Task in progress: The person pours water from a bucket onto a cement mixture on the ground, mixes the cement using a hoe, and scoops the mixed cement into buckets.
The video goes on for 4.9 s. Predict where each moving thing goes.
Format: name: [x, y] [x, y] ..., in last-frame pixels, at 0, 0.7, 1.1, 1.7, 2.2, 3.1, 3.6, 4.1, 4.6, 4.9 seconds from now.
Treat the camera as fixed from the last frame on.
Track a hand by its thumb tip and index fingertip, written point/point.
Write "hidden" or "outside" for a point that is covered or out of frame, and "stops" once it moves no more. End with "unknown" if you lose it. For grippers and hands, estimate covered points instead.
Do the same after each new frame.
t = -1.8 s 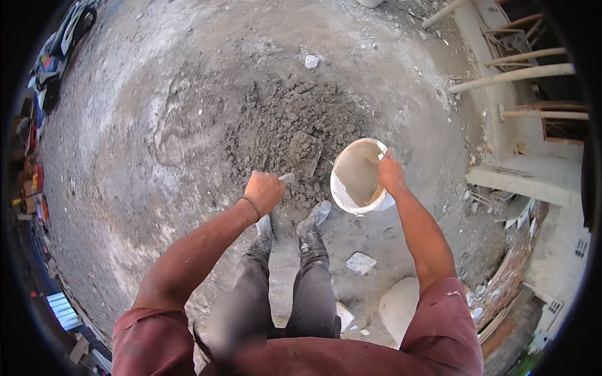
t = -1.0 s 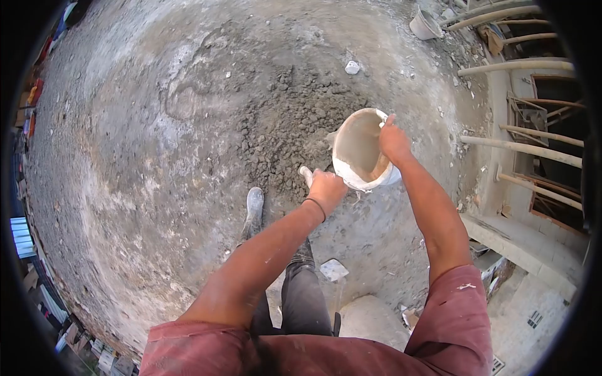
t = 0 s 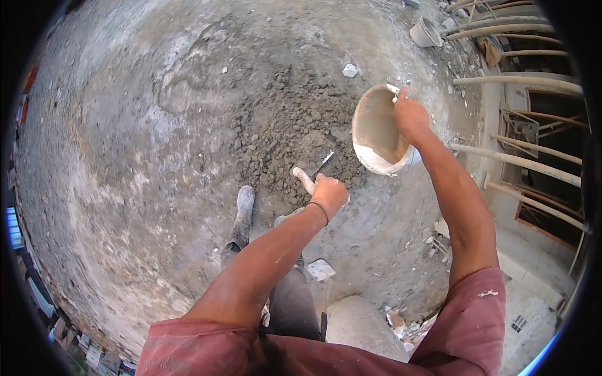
white plastic water bucket: [385, 130] [387, 135] [392, 193] [337, 257] [331, 256] stops
wooden-handled hoe: [303, 177] [300, 178] [326, 171] [348, 182] [340, 180] [387, 165] [327, 159] [327, 161] [377, 93] [336, 127]
left hand: [335, 197]/[333, 198] [331, 198]/[330, 199] [329, 187]/[325, 189] [338, 171]/[337, 157] [326, 167]/[330, 158] [337, 191]/[334, 187] [274, 206]/[271, 203] [291, 208]/[285, 207] [353, 128]/[346, 123] [319, 165]/[311, 160]
right hand: [402, 104]/[406, 88] [392, 107]/[393, 86] [414, 209]/[431, 199] [335, 265]/[330, 264] [322, 255]/[315, 261] [394, 152]/[394, 158] [320, 156]/[319, 161] [321, 160]/[321, 165] [380, 83]/[380, 88] [335, 120]/[335, 126]

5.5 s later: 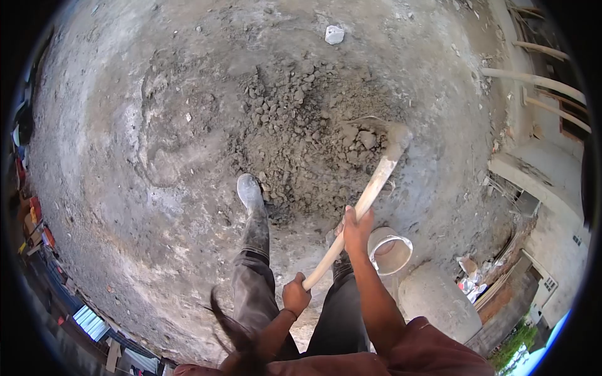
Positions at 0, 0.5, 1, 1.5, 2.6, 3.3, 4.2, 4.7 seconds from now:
wooden-handled hoe: [364, 202] [337, 194] [434, 135] [381, 173] [349, 199] [388, 217] [362, 194] [351, 256]
left hand: [309, 287]/[304, 281] [305, 274]/[300, 270] [399, 197]/[390, 187] [365, 248]/[353, 242] [301, 275]/[293, 273] [325, 292]/[318, 285] [335, 261]/[329, 258] [231, 266]/[237, 256]
right hand: [350, 207]/[358, 205] [330, 195]/[338, 196] [435, 113]/[436, 118] [370, 159]/[375, 160] [342, 192]/[345, 196] [381, 211]/[382, 217] [357, 179]/[364, 178] [332, 233]/[335, 238]

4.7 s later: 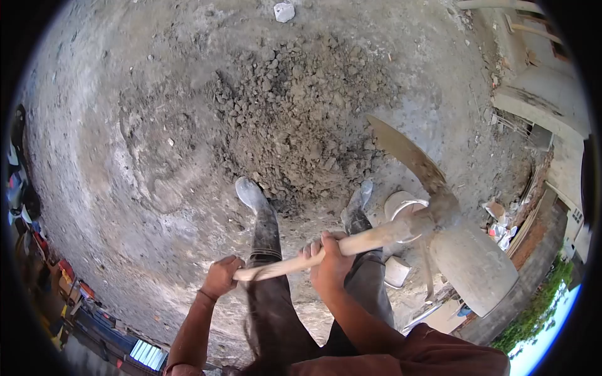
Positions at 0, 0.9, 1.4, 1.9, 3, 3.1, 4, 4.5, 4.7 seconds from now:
wooden-handled hoe: [353, 245] [390, 65] [344, 147] [389, 226] [391, 147] [417, 112] [378, 214] [353, 261] [341, 249]
left hand: [241, 277]/[243, 267] [371, 141]/[366, 132] [346, 232]/[337, 230] [330, 333]/[321, 318] [372, 247]/[363, 237] [399, 201]/[388, 190] [365, 313]/[347, 301] [250, 269]/[244, 267] [251, 288]/[248, 284]
right hand: [320, 231]/[326, 234] [387, 37]/[386, 43] [333, 132]/[342, 128] [386, 190]/[392, 188] [379, 131]/[385, 134] [408, 89]/[411, 94] [367, 178]/[370, 181] [319, 257]/[328, 257] [321, 237]/[327, 238]

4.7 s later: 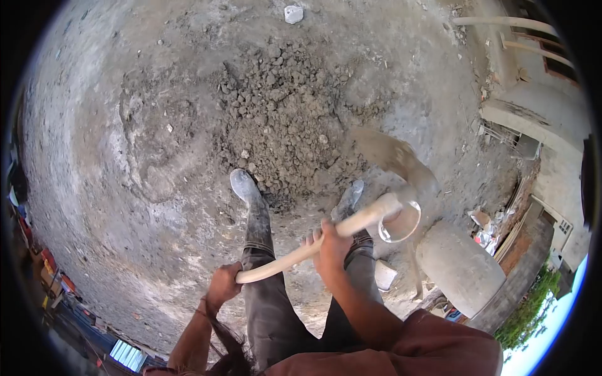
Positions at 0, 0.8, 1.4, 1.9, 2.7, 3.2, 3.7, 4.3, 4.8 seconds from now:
wooden-handled hoe: [340, 231] [417, 161] [350, 210] [318, 215] [309, 178] [333, 170] [336, 156] [338, 180] [290, 67]
left hand: [246, 273]/[243, 269] [402, 201]/[394, 195] [274, 285]/[271, 272] [233, 278]/[231, 272] [258, 251]/[254, 245] [314, 255]/[311, 251] [331, 239]/[326, 236] [336, 265]/[331, 264] [323, 168]/[312, 165]
right hand: [322, 216]/[328, 218] [418, 138]/[418, 141] [348, 190]/[350, 192] [304, 201]/[309, 204] [302, 172]/[305, 178] [325, 168]/[327, 172] [331, 149]/[333, 153] [331, 184]/[335, 187] [274, 60]/[283, 61]

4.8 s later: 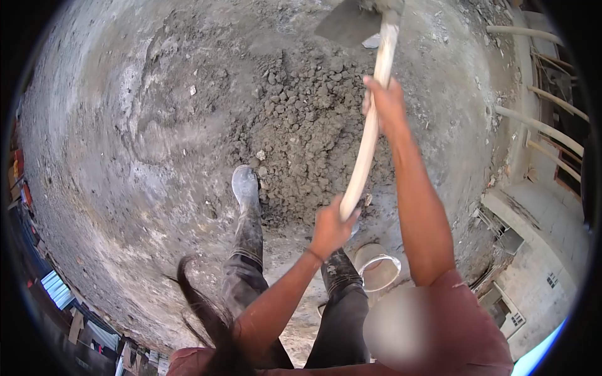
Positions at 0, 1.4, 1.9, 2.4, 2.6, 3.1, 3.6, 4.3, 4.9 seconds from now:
wooden-handled hoe: [376, 99] [359, 300] [374, 220] [445, 186] [411, 190] [372, 259] [341, 308] [426, 193] [403, 237]
left hand: [359, 215]/[348, 207] [228, 283]/[233, 279] [322, 308]/[314, 301] [445, 220]/[440, 220] [405, 231]/[401, 231] [307, 338]/[300, 329] [208, 288]/[221, 282] [370, 263]/[370, 251] [400, 305]/[386, 294]
right hand: [364, 82]/[369, 87] [346, 293]/[354, 296] [365, 212]/[367, 214] [443, 168]/[442, 170] [407, 173]/[410, 175] [356, 257]/[361, 252] [327, 292]/[330, 301] [427, 178]/[425, 183] [386, 208]/[386, 210]

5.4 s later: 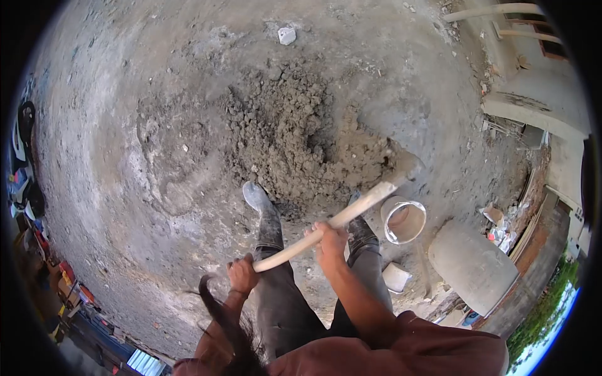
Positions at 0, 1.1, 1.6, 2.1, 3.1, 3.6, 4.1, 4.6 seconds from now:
wooden-handled hoe: [337, 222] [436, 179] [356, 182] [349, 211] [389, 183] [360, 190] [355, 226] [336, 234]
left hand: [253, 268]/[251, 266] [421, 233]/[416, 233] [360, 223]/[356, 225] [281, 282]/[278, 276] [360, 256]/[353, 252] [360, 246]/[348, 240] [268, 277]/[264, 273] [256, 278]/[251, 276]
right hand: [319, 224]/[323, 225] [428, 168]/[431, 172] [352, 172]/[354, 173] [340, 212]/[344, 212] [379, 173]/[383, 176] [349, 175]/[349, 176] [348, 216]/[351, 220] [324, 224]/[328, 226]

